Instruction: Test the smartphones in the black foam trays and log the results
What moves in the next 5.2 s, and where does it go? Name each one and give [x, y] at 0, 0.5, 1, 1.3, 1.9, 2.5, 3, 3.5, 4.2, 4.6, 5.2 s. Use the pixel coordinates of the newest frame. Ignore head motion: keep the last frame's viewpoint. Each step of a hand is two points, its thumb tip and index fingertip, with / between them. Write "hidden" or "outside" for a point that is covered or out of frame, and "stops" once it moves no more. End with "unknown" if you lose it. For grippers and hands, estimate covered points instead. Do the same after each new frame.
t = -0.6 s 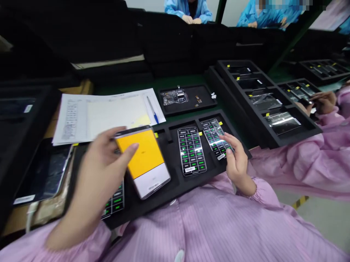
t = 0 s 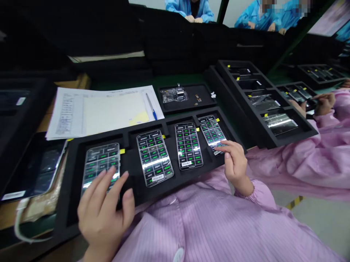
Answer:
smartphone with yellow tab: [101, 175] [101, 175] [101, 175] [101, 175] [101, 175] [100, 179] [82, 161] [100, 161] [101, 163] [95, 180] [101, 175]
left hand: [130, 191]/[128, 175] [137, 196]/[147, 178] [131, 207]/[138, 183] [43, 253]/[61, 217] [91, 174]/[64, 158] [81, 166]/[79, 156] [57, 166]/[65, 155] [82, 166]/[83, 165] [81, 169]/[85, 151] [83, 175]/[84, 163] [155, 144]/[153, 138]
right hand: [226, 154]/[216, 149] [190, 174]/[179, 169] [174, 183]/[160, 176] [153, 192]/[139, 188] [200, 98]/[200, 99] [192, 103]/[188, 101] [132, 195]/[142, 187] [130, 200]/[144, 193] [153, 161]/[163, 154] unknown

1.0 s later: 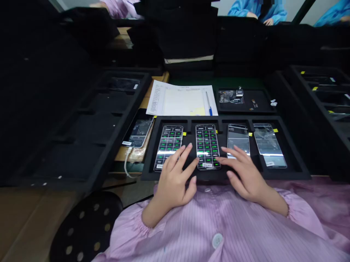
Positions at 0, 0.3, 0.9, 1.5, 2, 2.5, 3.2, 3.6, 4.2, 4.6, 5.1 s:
smartphone with yellow tab: [168, 147] [168, 147] [168, 147] [169, 148] [176, 131] [184, 134] [180, 136] [164, 148] [166, 146] stops
smartphone with yellow tab: [207, 146] [207, 146] [207, 146] [207, 146] [207, 146] [207, 146] [207, 146] [207, 146] [207, 146] [209, 147] [204, 134]
small metal USB test plug: hidden hidden hidden hidden hidden hidden hidden hidden hidden [251, 135] [232, 155]
left hand: [192, 177]/[198, 161] [145, 181]/[153, 164] [168, 142]/[154, 126] [167, 134]/[160, 127] [172, 129]/[169, 123] [183, 133]/[178, 133] [180, 135]/[175, 125] [164, 141]/[162, 134] [209, 134]/[208, 129] [213, 123]/[210, 125] [204, 130]/[201, 125]
right hand: [227, 173]/[216, 162] [208, 173]/[197, 166] [258, 101]/[258, 102] [249, 104]/[245, 102] [216, 166]/[214, 164] [207, 170]/[211, 169] [214, 147]/[221, 145] unknown

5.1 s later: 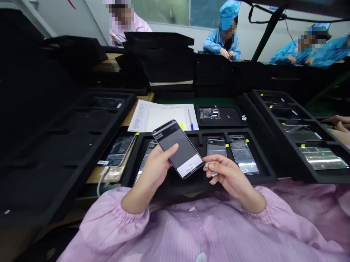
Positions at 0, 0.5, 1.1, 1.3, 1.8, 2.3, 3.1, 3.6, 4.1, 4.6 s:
smartphone with yellow tab: [178, 149] [169, 146] [182, 150] [184, 149] [183, 156] [187, 153] stops
smartphone with yellow tab: [217, 149] [217, 149] [217, 149] [217, 149] [217, 149] [237, 156] [226, 137] [226, 158] [218, 149] [218, 149]
smartphone with yellow tab: [243, 154] [243, 154] [243, 154] [243, 154] [243, 154] [243, 154] [243, 154] [243, 154] [249, 151] [256, 146]
small metal USB test plug: [207, 166] [198, 167] [205, 174] hidden hidden hidden hidden hidden hidden hidden
small metal USB test plug: hidden hidden hidden hidden [229, 156] [236, 158] [235, 161] hidden hidden hidden
small metal USB test plug: [229, 117] [229, 117] [229, 117] [229, 117] [229, 117] [229, 117] [229, 117] [243, 122] [274, 132] [265, 173]
left hand: [181, 145]/[180, 141] [166, 139]/[166, 134] [180, 146]/[181, 146] [185, 145]/[182, 142] [205, 155]/[202, 141] [226, 153]/[220, 146] [218, 140]/[207, 134] [226, 156]/[218, 136] unknown
right hand: [208, 165]/[205, 161] [200, 168]/[204, 174] [198, 176]/[205, 179] [205, 169]/[206, 171] [231, 156]/[230, 156] [241, 158]/[238, 154] [231, 164]/[230, 168] [223, 109]/[225, 108] [275, 129]/[271, 125] [271, 175]/[270, 183]

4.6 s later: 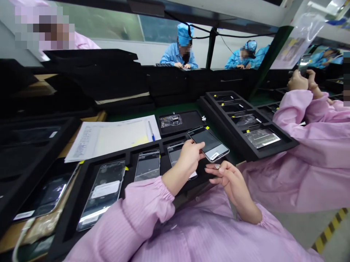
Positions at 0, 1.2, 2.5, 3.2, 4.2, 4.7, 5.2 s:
smartphone with yellow tab: [208, 144] [206, 144] [210, 148] [209, 152] [205, 147] stops
left hand: [207, 143]/[205, 140] [204, 144]/[197, 139] [205, 148]/[203, 145] [210, 148]/[203, 139] [80, 200]/[83, 187] [83, 198]/[85, 186] [133, 190]/[140, 178]
right hand: [218, 167]/[222, 174] [215, 170]/[219, 177] [210, 164]/[206, 168] [206, 172]/[208, 183] [207, 149]/[209, 146] [210, 147]/[211, 144] [240, 150]/[244, 150]

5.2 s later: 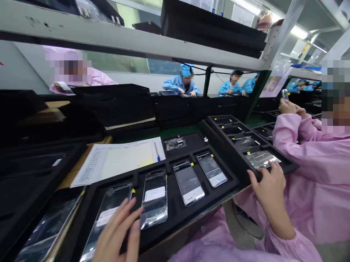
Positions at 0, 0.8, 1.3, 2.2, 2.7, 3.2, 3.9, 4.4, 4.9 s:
black foam tray holding four phones: [245, 143] [231, 154] [200, 186] [160, 207] stops
left hand: [146, 224]/[154, 209] [237, 181]/[227, 176] [122, 251]/[125, 226] [107, 217]/[105, 197] [151, 203]/[147, 182] [156, 195]/[153, 176] [140, 240]/[142, 211] unknown
right hand: [248, 172]/[251, 172] [250, 186]/[255, 170] [239, 176]/[239, 166] [198, 173]/[205, 157] [169, 197]/[181, 172] [167, 193]/[179, 168] [189, 216]/[180, 190] [215, 168]/[210, 157] [198, 173]/[186, 169]

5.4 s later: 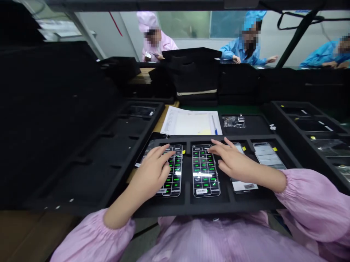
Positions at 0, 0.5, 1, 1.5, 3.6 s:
left hand: [167, 161]/[174, 153] [166, 161]/[172, 150] [167, 167]/[172, 156] [163, 189]/[172, 172] unknown
right hand: [219, 160]/[207, 153] [219, 161]/[208, 153] [217, 175]/[204, 167] [231, 167]/[218, 160] [287, 173]/[274, 167]

